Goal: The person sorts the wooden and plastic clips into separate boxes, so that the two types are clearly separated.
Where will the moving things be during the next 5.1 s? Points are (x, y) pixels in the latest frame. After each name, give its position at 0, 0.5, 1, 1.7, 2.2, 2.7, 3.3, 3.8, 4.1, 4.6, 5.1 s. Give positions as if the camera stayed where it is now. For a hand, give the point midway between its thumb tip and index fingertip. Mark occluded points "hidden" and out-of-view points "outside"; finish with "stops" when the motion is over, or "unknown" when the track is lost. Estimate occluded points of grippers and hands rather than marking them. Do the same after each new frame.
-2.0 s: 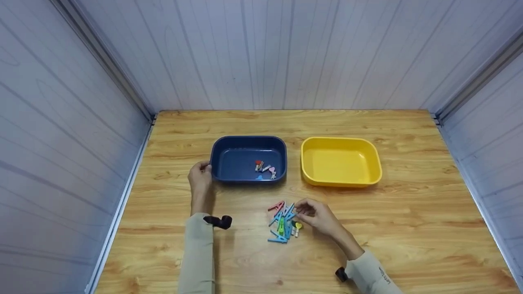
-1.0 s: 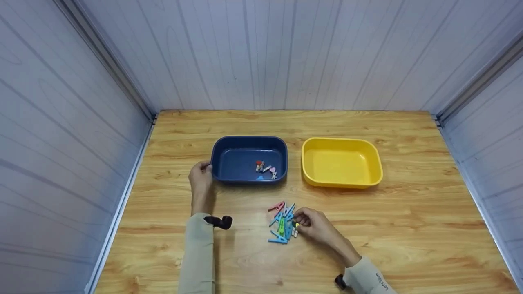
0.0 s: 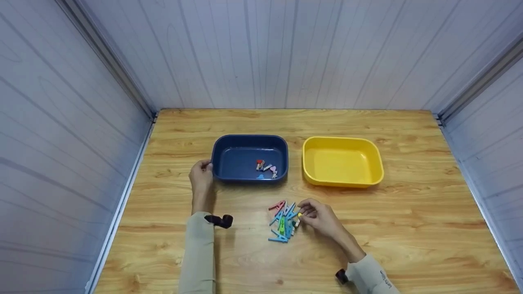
wooden clip with yellow decoration: (298, 219) (298, 211) (295, 203) (284, 188) (281, 177) (277, 169) (269, 167) stops
right hand: (297, 210) (296, 204) (293, 196) (284, 180) (280, 169) (276, 161) (268, 160) (267, 157) (270, 158) (274, 162) (283, 175)

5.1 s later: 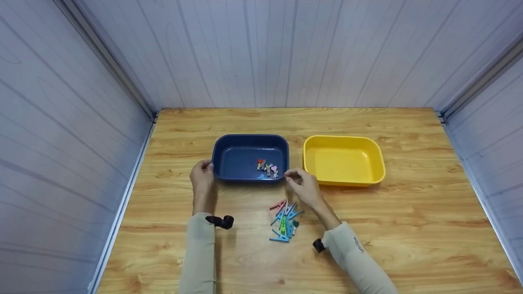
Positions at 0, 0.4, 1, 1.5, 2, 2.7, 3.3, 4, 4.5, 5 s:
wooden clip with dark green decoration: (295, 227) (295, 227) (295, 227) (295, 227) (295, 227) (294, 226) (292, 215) (287, 186) (280, 170) (273, 165)
right hand: (283, 174) (286, 186) (290, 204) (292, 215) (291, 220) (292, 220) (292, 209) (286, 181) (278, 164) (273, 159)

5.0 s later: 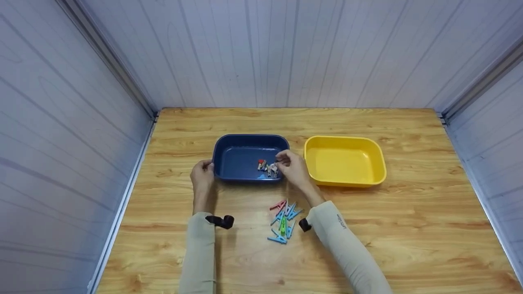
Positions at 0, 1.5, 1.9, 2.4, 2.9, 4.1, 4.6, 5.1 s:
wooden clip with dark green decoration: (274, 166) (266, 177) stops
left hand: (210, 162) (206, 160) (205, 157) (215, 158) (225, 165) (254, 186) (266, 194) (274, 200)
right hand: (273, 159) (278, 157) (284, 158) (295, 157) (316, 156) (359, 153) (376, 153) (383, 157)

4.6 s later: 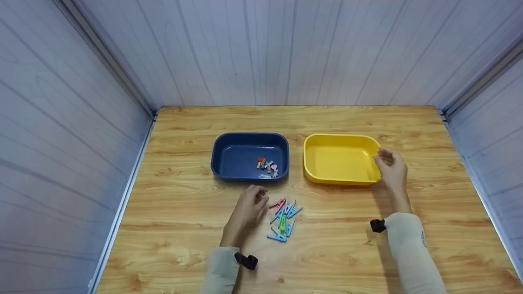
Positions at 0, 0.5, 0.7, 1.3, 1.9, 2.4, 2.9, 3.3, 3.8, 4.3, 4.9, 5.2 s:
red plastic clip: (279, 203) (279, 203) (279, 203) (279, 203) (280, 203) (280, 202) (277, 198) (284, 189) (294, 170) (302, 159) (310, 157) (311, 156)
left hand: (265, 193) (274, 199) (276, 200) (278, 200) (279, 201) (278, 201) (278, 196) (282, 188) (291, 169) (299, 157) (308, 154) (308, 153)
right hand: (376, 151) (383, 154) (382, 156) stops

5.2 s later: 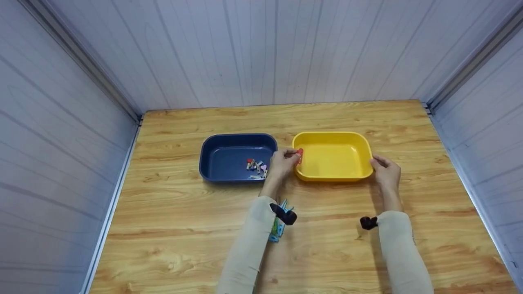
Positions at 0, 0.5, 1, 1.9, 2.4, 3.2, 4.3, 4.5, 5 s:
red plastic clip: (299, 155) (305, 153) (309, 169) stops
left hand: (297, 152) (303, 150) (301, 150) (297, 153) (291, 159) (284, 174) (279, 191) (278, 193) (279, 198)

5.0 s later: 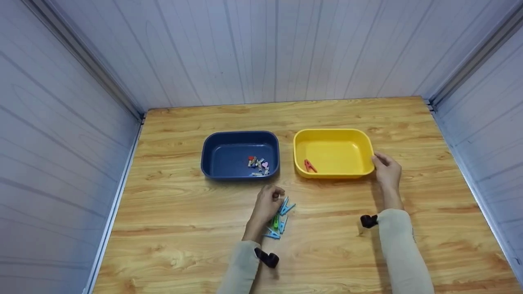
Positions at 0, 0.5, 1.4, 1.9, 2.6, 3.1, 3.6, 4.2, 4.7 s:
pale grey plastic clip: (281, 203) (281, 203) (280, 197) (284, 193) (295, 181) (304, 166) (309, 160) (324, 164) (324, 164)
left hand: (280, 195) (279, 194) (276, 191) (279, 185) (291, 173) (299, 158) (304, 152) stops

